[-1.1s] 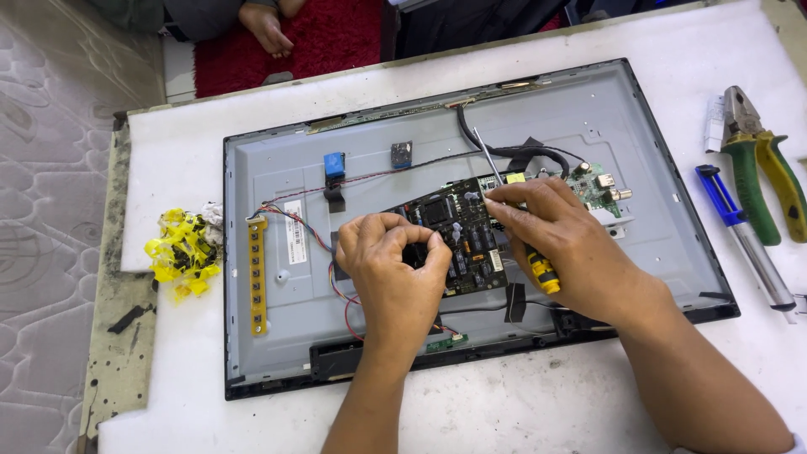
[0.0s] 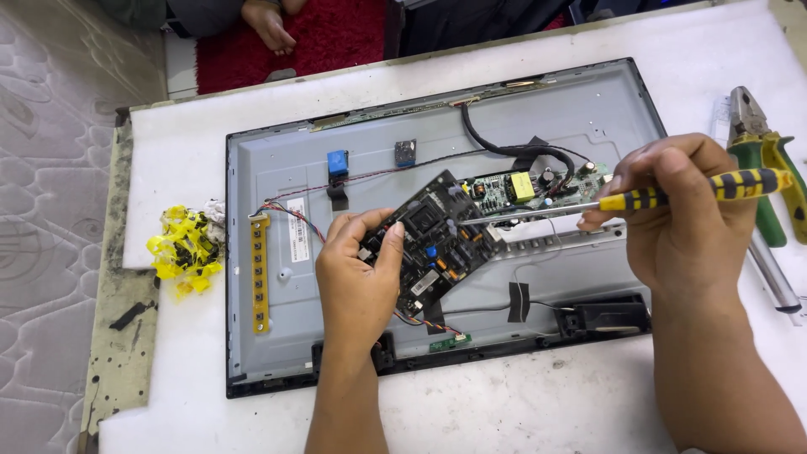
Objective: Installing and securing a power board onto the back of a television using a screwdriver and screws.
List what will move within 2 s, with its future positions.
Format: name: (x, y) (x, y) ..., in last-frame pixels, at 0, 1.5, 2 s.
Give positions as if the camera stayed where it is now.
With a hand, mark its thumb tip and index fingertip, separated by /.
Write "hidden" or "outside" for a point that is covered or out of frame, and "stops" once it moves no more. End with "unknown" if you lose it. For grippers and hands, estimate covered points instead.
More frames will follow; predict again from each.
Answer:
yellow and black screwdriver: (627, 201) (567, 239) (533, 251)
left hand: (396, 228)/(395, 214) (405, 228)/(394, 213) (417, 230)/(404, 223)
right hand: (656, 157)/(642, 176) (558, 245)/(535, 230) (520, 263)/(489, 220)

